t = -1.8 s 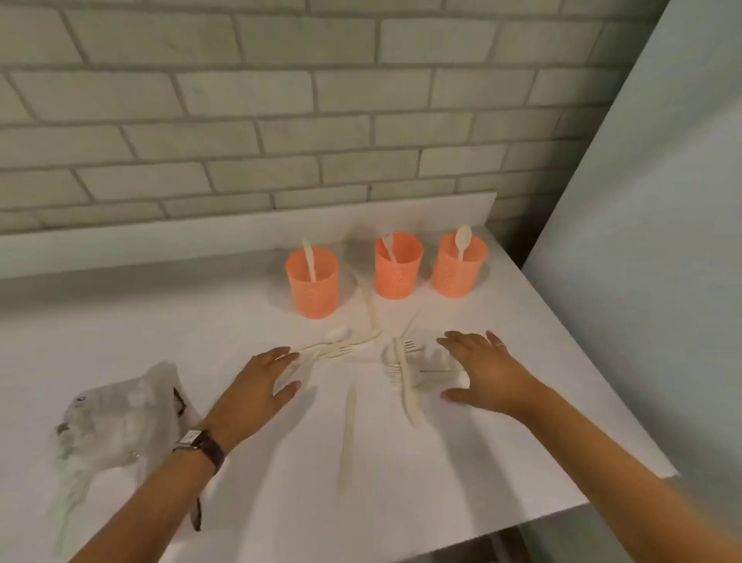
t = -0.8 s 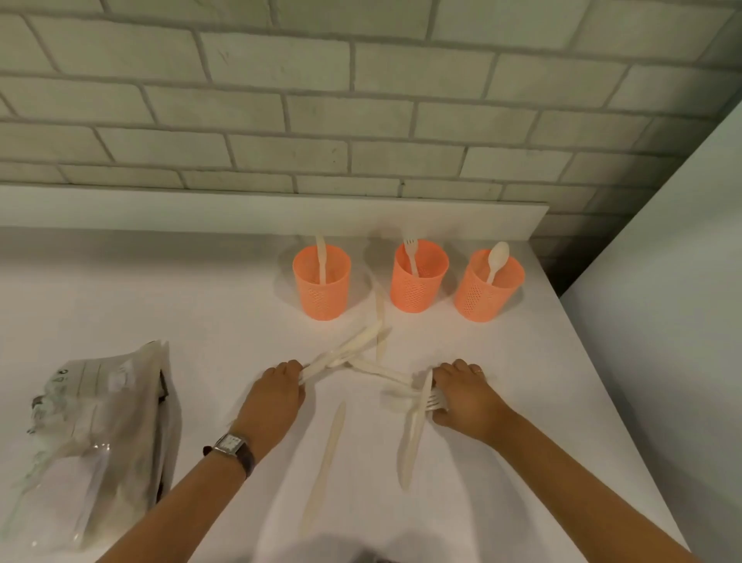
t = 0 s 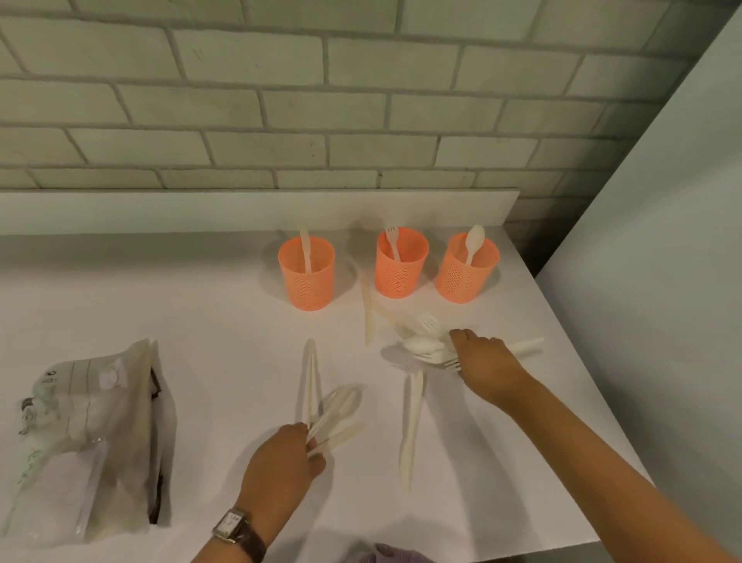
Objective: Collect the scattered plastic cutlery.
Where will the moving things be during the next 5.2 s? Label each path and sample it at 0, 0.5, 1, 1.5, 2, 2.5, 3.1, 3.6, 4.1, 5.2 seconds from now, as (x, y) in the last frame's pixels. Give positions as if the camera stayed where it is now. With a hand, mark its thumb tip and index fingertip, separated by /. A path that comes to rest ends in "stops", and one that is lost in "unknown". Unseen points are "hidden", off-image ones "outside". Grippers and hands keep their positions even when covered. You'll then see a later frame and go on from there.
bunch of white plastic cutlery: (458, 352) (511, 373) (490, 386) (418, 403) (419, 413) (534, 399) (511, 378) (429, 334) (369, 315) (402, 304)
bunch of white plastic cutlery: (322, 416) (297, 374) (315, 370) (310, 359) (369, 333) (399, 329) (412, 340) (341, 319) (316, 307) hidden
left hand: (324, 444)/(315, 445) (304, 383)/(290, 399) (309, 379)/(293, 378) (290, 383)/(285, 379) (341, 336)/(362, 330) (390, 324)/(416, 320) (395, 347)/(392, 332) (354, 301)/(367, 292) (335, 292)/(342, 285) (382, 298)/(387, 315)
right hand: (461, 353)/(453, 330) (497, 394)/(514, 383) (497, 394)/(502, 394) (437, 404)/(411, 388) (438, 414)/(427, 399) (518, 403)/(516, 404) (490, 376)/(491, 382) (396, 326)/(400, 350) (321, 329)/(328, 310) (375, 303)/(364, 293)

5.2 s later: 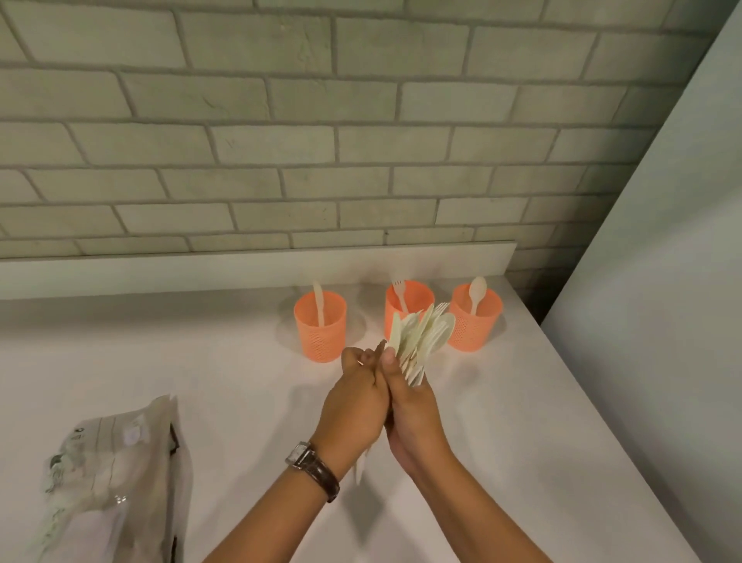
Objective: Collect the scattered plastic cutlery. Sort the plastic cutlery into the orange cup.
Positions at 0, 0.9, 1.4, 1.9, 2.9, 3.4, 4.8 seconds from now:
bunch of white plastic cutlery: (412, 354) (408, 347) (424, 291) (408, 303) (423, 345) (453, 340) (566, 341)
white plastic spoon: hidden hidden hidden hidden (400, 363) (354, 270) (492, 300)
white plastic knife: hidden hidden hidden hidden hidden (427, 336) (540, 350)
left hand: (392, 349)/(398, 366) (365, 288)/(371, 310) (331, 322)/(359, 300) (336, 335)/(366, 324) (378, 319)/(400, 315) (339, 274)/(351, 270) (474, 296)/(460, 281)
right hand: (386, 354)/(375, 344) (377, 327)/(387, 323) (390, 271)/(429, 255) (360, 315)/(375, 299) (382, 352)/(380, 351) (418, 334)/(413, 333) (530, 338)/(537, 328)

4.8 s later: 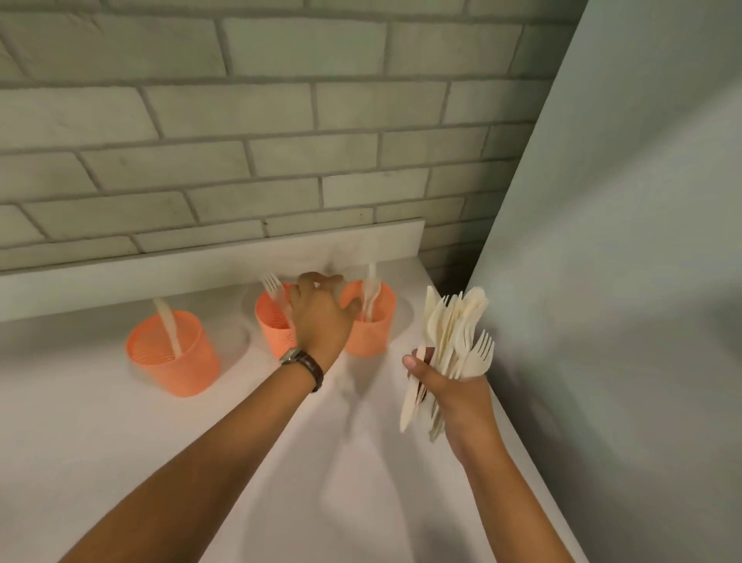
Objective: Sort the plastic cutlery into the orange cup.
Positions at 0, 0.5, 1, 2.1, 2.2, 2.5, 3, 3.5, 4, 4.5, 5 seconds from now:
bunch of white plastic cutlery: (446, 358) (330, 347) (303, 368) (305, 425) (308, 429) (377, 391) (461, 380) (448, 375) (378, 376) (435, 374) (434, 365)
white plastic knife: (417, 371) (292, 358) (137, 323) hidden hidden hidden hidden hidden hidden hidden hidden
white plastic spoon: hidden hidden hidden (304, 449) (298, 447) (300, 381) (362, 267) (371, 298) hidden hidden hidden
white plastic spoon: hidden hidden hidden hidden hidden hidden hidden hidden (356, 364) (344, 263) (357, 295)
white plastic fork: hidden hidden hidden hidden hidden hidden (443, 380) (435, 369) (358, 372) (414, 375) (402, 370)
left hand: (358, 300)/(343, 281) (290, 341)/(291, 334) (132, 327)/(131, 322) (292, 402)/(312, 400) (294, 397)/(309, 398) (283, 353)/(295, 345) (364, 282)/(360, 281) (349, 288)/(352, 281) (348, 385)/(351, 366) (350, 279)/(345, 277) (365, 312)/(366, 310)
right hand: (403, 360)/(418, 341) (287, 368)/(292, 343) (256, 389)/(263, 369) (251, 442)/(262, 409) (262, 443)/(265, 408) (341, 379)/(348, 389) (427, 366)/(411, 359) (418, 352)/(391, 343) (345, 367)/(336, 343) (405, 365)/(391, 365) (385, 363)/(393, 349)

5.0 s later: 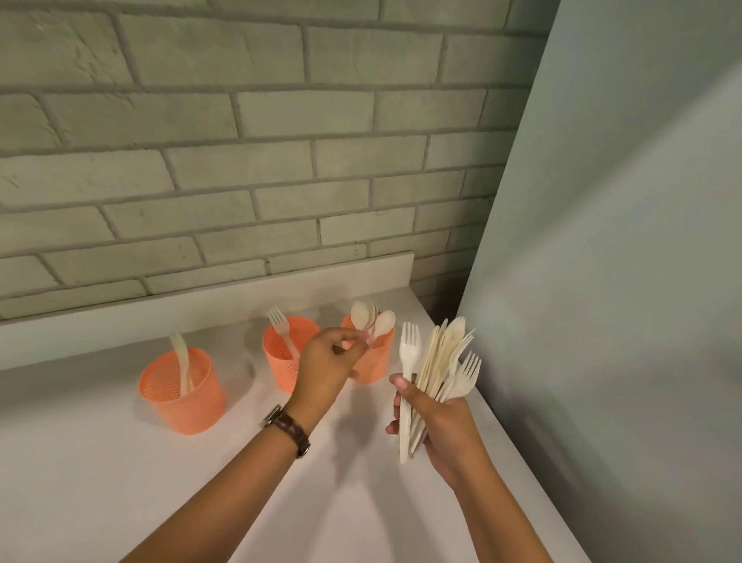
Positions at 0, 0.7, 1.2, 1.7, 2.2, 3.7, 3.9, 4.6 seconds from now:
bunch of white plastic cutlery: (436, 383) (372, 382) (386, 388) (368, 390) (351, 401) (307, 394) (307, 386) (329, 379)
white plastic fork: (407, 389) (296, 352) (292, 335) stops
white plastic knife: hidden hidden hidden hidden (308, 431) (148, 375) hidden hidden
white plastic knife: hidden hidden hidden hidden hidden (266, 417) (252, 415) (231, 409)
white plastic knife: hidden hidden hidden hidden hidden hidden (265, 415) (288, 405)
left hand: (368, 338)/(370, 337) (292, 339)/(294, 341) (281, 328)/(281, 325) (323, 357)/(329, 351) (304, 374)/(317, 376) (286, 413)/(285, 403) (270, 416)/(275, 401) (250, 410)/(248, 382)
right hand: (392, 383)/(396, 371) (336, 385)/(328, 387) (361, 374)/(336, 365) (332, 387)/(308, 376) (309, 409)/(280, 406) (275, 385)/(253, 380) (273, 386)/(251, 383) (293, 382)/(289, 375)

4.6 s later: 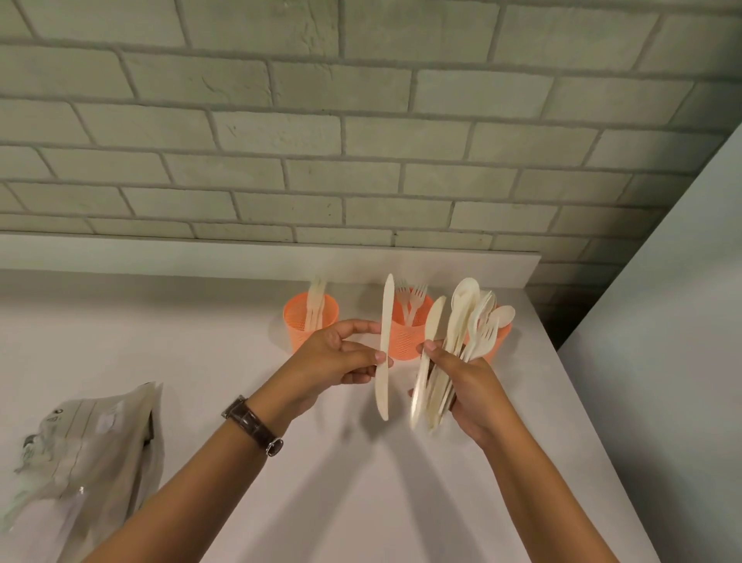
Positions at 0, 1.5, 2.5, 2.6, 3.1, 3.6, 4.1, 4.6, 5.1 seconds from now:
bunch of white plastic cutlery: (456, 351) (447, 360) (434, 355) (435, 354) (433, 357) (454, 361) (458, 356) (489, 366) (557, 388)
white plastic knife: (385, 346) (325, 321) (314, 301) hidden hidden hidden hidden hidden hidden
white plastic knife: (425, 360) (340, 318) (321, 302) hidden hidden hidden hidden hidden hidden
white plastic knife: hidden hidden hidden hidden (407, 358) (295, 267) (314, 294) hidden hidden
white plastic spoon: (454, 334) (444, 345) (425, 337) (427, 337) (423, 339) (443, 346) (440, 342) (473, 352) (477, 283)
left hand: (386, 355)/(386, 331) (339, 334)/(311, 291) (427, 351)/(417, 349) (434, 354)/(425, 349) (414, 348)/(418, 353) (303, 271)/(300, 267) (337, 306)/(326, 291) (470, 352)/(474, 354) (471, 288)/(477, 287)
right hand: (423, 343)/(418, 337) (412, 356)/(400, 354) (392, 377)/(384, 342) (395, 383)/(384, 344) (394, 361)/(387, 345) (419, 356)/(409, 348) (431, 353)/(408, 349) (472, 359)/(458, 343) (538, 372)/(512, 372)

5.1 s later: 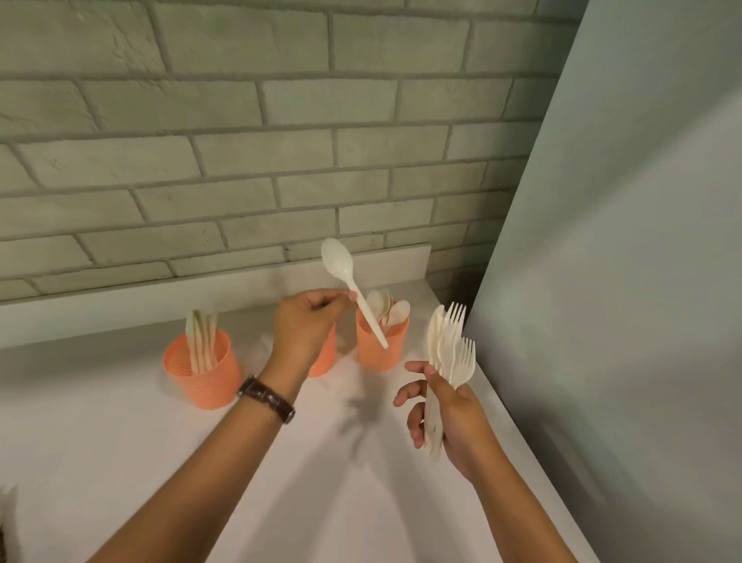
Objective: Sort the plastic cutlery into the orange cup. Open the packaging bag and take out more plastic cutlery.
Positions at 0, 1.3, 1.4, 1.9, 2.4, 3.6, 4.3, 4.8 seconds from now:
bunch of white plastic cutlery: (444, 374) (341, 372) (336, 377) (341, 368) (348, 374) (299, 322) stops
white plastic spoon: (354, 290) (363, 316) hidden hidden hidden hidden hidden hidden
white plastic knife: (434, 371) (255, 340) (206, 320) (193, 338) hidden hidden hidden hidden
left hand: (350, 296)/(355, 293) (250, 339)/(252, 331) (203, 318)/(204, 313) (188, 353)/(172, 352) (236, 342)/(234, 323) (105, 437)/(114, 425) outside outside
right hand: (424, 364)/(403, 369) (310, 387)/(281, 394) (302, 388)/(279, 392) (288, 399)/(274, 391) (319, 361)/(316, 365) (247, 325)/(276, 288) outside outside

